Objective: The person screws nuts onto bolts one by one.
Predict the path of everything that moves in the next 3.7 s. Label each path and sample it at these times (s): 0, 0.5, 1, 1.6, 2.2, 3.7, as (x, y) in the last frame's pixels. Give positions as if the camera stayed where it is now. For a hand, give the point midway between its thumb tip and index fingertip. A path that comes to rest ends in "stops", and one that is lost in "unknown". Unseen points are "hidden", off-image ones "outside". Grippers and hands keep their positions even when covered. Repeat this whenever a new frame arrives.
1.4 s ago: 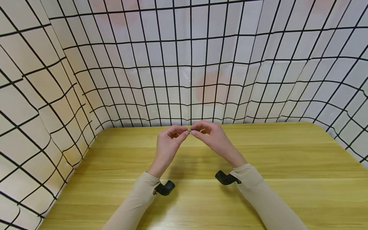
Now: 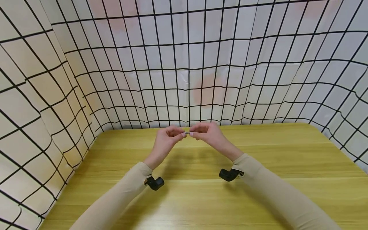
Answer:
small metal bolt: (189, 133) (189, 138) (190, 143) (190, 144) (190, 145) (191, 148)
small silver nut: (185, 134) (186, 139) (186, 144) (186, 145) (186, 146) (188, 148)
left hand: (193, 133) (193, 138) (194, 143) (193, 144) (194, 145) (195, 148)
right hand: (196, 133) (197, 137) (198, 143) (197, 144) (198, 145) (200, 148)

